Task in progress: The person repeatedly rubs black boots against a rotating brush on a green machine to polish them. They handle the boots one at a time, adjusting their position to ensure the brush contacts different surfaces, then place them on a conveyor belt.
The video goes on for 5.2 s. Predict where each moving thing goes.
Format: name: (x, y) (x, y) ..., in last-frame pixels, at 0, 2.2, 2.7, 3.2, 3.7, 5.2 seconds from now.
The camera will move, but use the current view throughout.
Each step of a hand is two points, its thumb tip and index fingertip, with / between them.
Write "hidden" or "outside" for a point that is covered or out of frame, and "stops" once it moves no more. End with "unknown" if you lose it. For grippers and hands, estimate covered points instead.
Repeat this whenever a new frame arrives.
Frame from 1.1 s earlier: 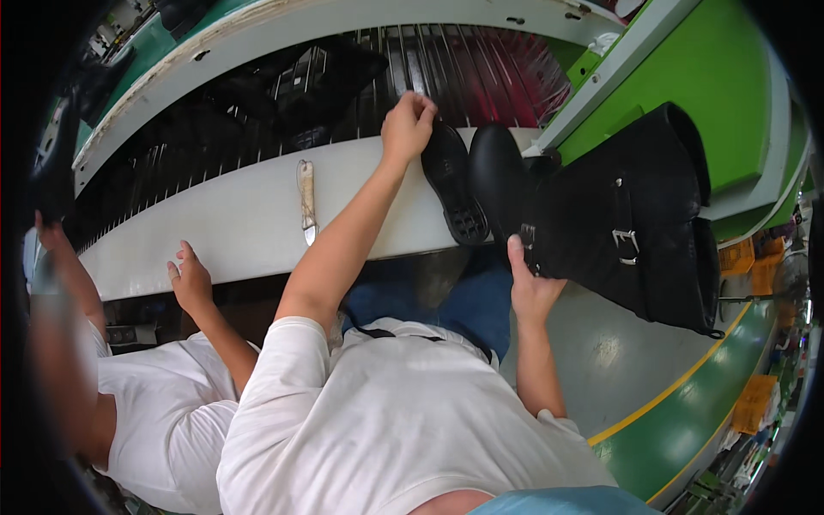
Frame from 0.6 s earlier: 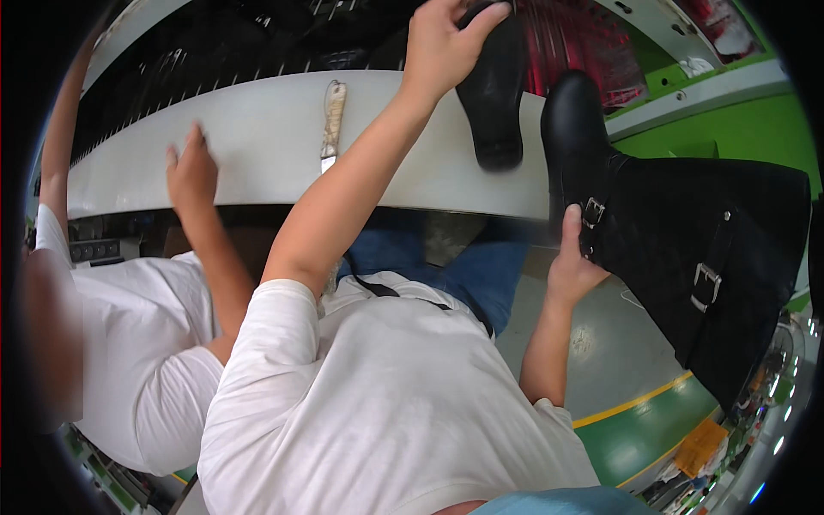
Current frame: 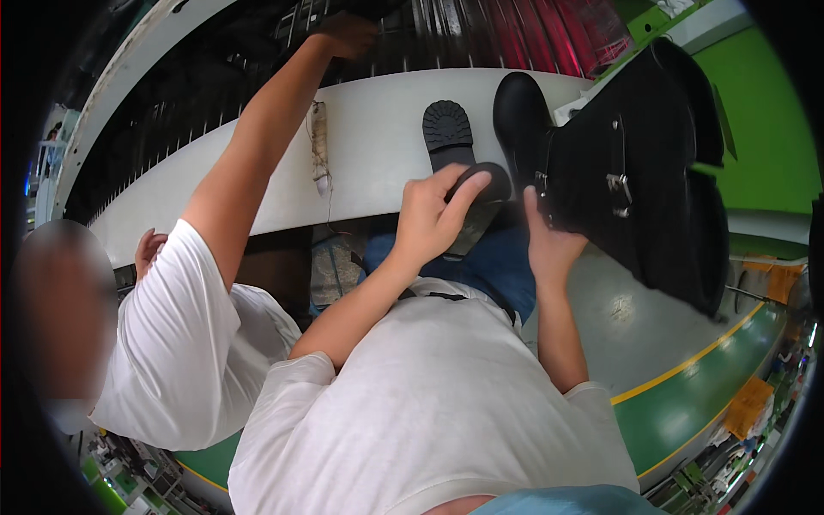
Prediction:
tall black buckled boot: (612, 180) (519, 264) (515, 268) (492, 287) (472, 296) (506, 300)
black rubber boot sole: (470, 206) (429, 120) (429, 116) (424, 86) (422, 77) (493, 96)
left hand: (482, 172)/(477, 173) (408, 37)/(403, 30) (397, 41)/(407, 34) (402, 45)/(426, 42) (408, 54)/(430, 49) (526, 165)/(523, 81)
right hand: (528, 188)/(543, 180) (537, 201)/(496, 201) (537, 202)/(498, 203) (525, 201)/(480, 188) (502, 206)/(466, 203) (537, 245)/(475, 215)

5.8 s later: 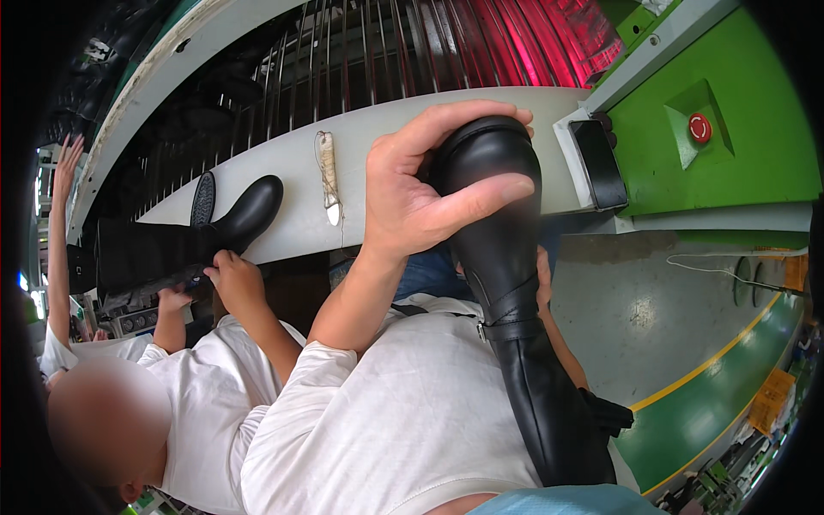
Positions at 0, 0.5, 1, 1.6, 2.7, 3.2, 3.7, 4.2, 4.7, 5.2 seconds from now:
tall black buckled boot: (511, 315) (511, 314) (512, 312) (513, 313) (527, 358) (524, 366) (527, 354) (551, 318) (556, 306) (549, 306)
black rubber boot sole: (483, 124) (479, 121) (479, 124) (479, 129) (604, 210) (609, 232) (611, 201) (519, 173) (506, 197) (490, 206)
right hand: (532, 276)/(484, 240) (503, 260)/(483, 242) (505, 259)/(482, 234) (490, 248)/(479, 241) (537, 251)/(497, 226) (552, 258)/(514, 237) (530, 247)/(510, 221) (540, 244)/(560, 218) (574, 244)/(583, 225) (566, 240)/(569, 223)

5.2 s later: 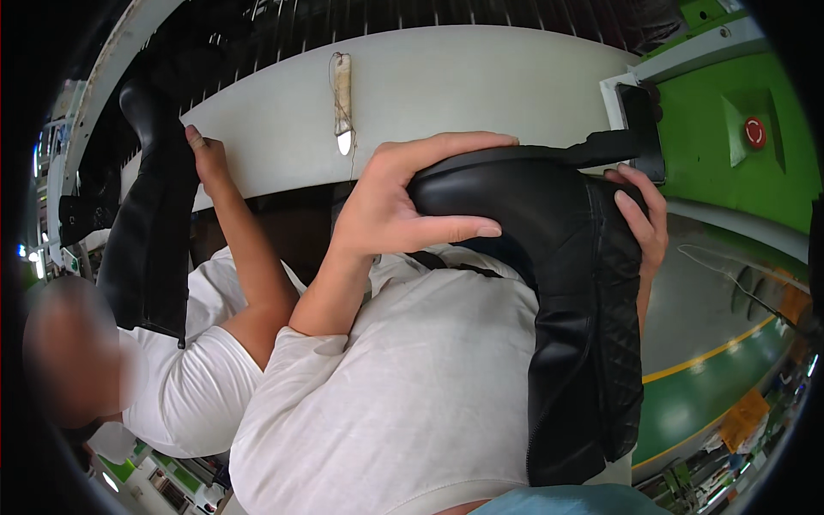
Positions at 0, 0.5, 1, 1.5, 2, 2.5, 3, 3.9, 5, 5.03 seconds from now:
tall black buckled boot: (579, 277) (576, 266) (544, 130) (502, 149) (512, 155) (498, 140) (511, 125) (500, 103) (493, 36) (496, 31)
black rubber boot sole: (534, 153) (496, 147) (497, 249) (492, 238) (471, 252) (450, 232) (488, 204) (513, 205) (604, 76) (604, 75)
left hand: (487, 230)/(500, 143) (466, 224)/(463, 149) (431, 279)/(419, 172) (474, 264)/(462, 189) (492, 280)/(479, 196) (445, 238)/(434, 186) (488, 221)/(480, 171) (474, 220)/(464, 167) (519, 62)/outside (522, 63)/outside
right hand: (602, 206)/(612, 189) (595, 189)/(592, 157) (627, 155)/(589, 143) (581, 158)/(577, 147) (498, 259)/(523, 241) (475, 235)/(501, 173) (516, 211)/(519, 191) (532, 121)/(528, 109) (659, 38)/(610, 25) (656, 35)/(609, 28)

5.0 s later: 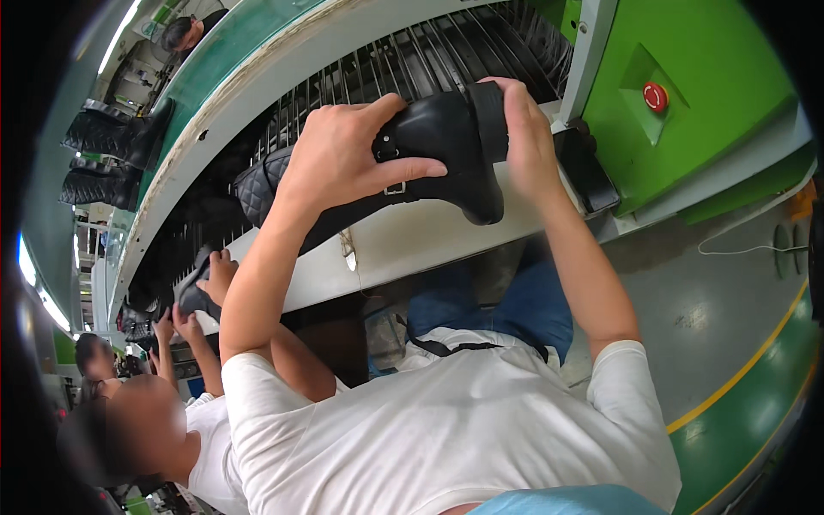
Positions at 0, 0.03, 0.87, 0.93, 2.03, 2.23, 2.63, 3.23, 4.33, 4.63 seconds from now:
tall black buckled boot: (406, 161) (406, 156) (441, 150) (446, 148) (400, 165) (433, 183) (459, 193) (461, 203) (445, 175) (438, 170)
black rubber boot sole: (493, 148) (493, 148) (523, 146) (526, 145) (467, 216) (463, 241) (481, 243) (472, 241) (519, 230) (517, 235)
left hand: (428, 171)/(392, 116) (430, 171)/(394, 116) (469, 174)/(439, 112) (473, 174)/(443, 112) (361, 129)/(400, 129) (378, 215)/(416, 159) (472, 259)/(449, 204) (477, 253)/(449, 206) (517, 237)/(516, 181) (509, 238)/(510, 186)
right hand: (513, 91)/(490, 101) (510, 91)/(490, 104) (548, 105)/(503, 103) (547, 104)/(505, 103) (457, 247)/(466, 159) (491, 237)/(506, 169) (509, 244)/(503, 225) (496, 238)/(501, 230) (530, 238)/(529, 172) (530, 244)/(533, 175)

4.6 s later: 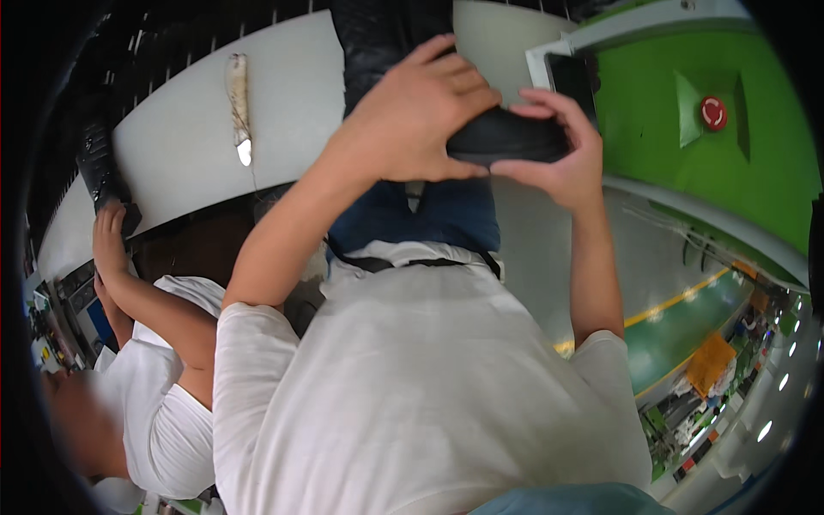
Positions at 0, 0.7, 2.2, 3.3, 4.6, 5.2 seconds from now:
tall black buckled boot: (399, 45) (420, 75) (427, 86) (454, 63) (530, 119) outside
black rubber boot sole: (483, 158) (391, 152) (406, 184) (451, 169) (398, 85) hidden
left hand: (470, 158)/(496, 96) (370, 168)/(304, 121) (418, 160)/(397, 121) (369, 200)/(322, 143) (432, 53)/outside unknown
right hand: (495, 173)/(525, 94) (467, 182)/(489, 89) (443, 178)/(445, 85) (495, 78)/(503, 44) (474, 146)/(495, 109) (371, 133)/(363, 30)

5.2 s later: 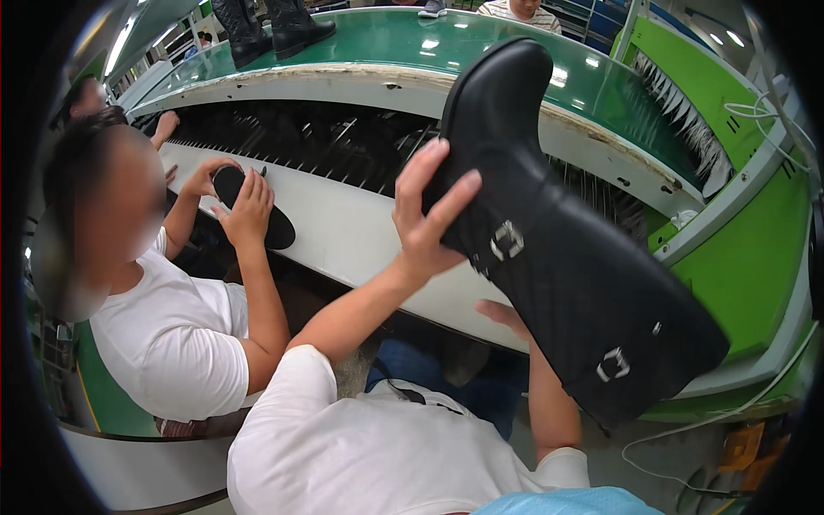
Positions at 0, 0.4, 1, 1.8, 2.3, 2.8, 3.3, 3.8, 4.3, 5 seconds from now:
tall black buckled boot: (554, 245) (471, 12) (450, 25) (450, 25) hidden hidden hidden hidden hidden hidden
black rubber boot sole: (447, 129) (450, 90) (453, 56) (453, 56) hidden hidden hidden hidden hidden hidden
tall black buckled boot: hidden hidden hidden hidden hidden hidden hidden hidden (607, 219) (572, 205)
left hand: (491, 217)/(475, 174) (496, 26)/(461, 4) (452, 46)/(447, 33) (532, 259)/(534, 256) (533, 254)/(535, 252) (541, 260)/(542, 257) (536, 259)/(539, 255) (592, 256)/(598, 241) (586, 207)/(587, 203) (565, 149)/(567, 143)
right hand: (478, 302)/(503, 247) (477, 303)/(499, 265) (482, 297)/(491, 281) (488, 301)/(493, 294) (642, 163)/(642, 161) (691, 159)/(714, 173) (655, 128)/(670, 132) (662, 119)/(669, 127) (659, 124)/(660, 135) (642, 138)/(639, 139)

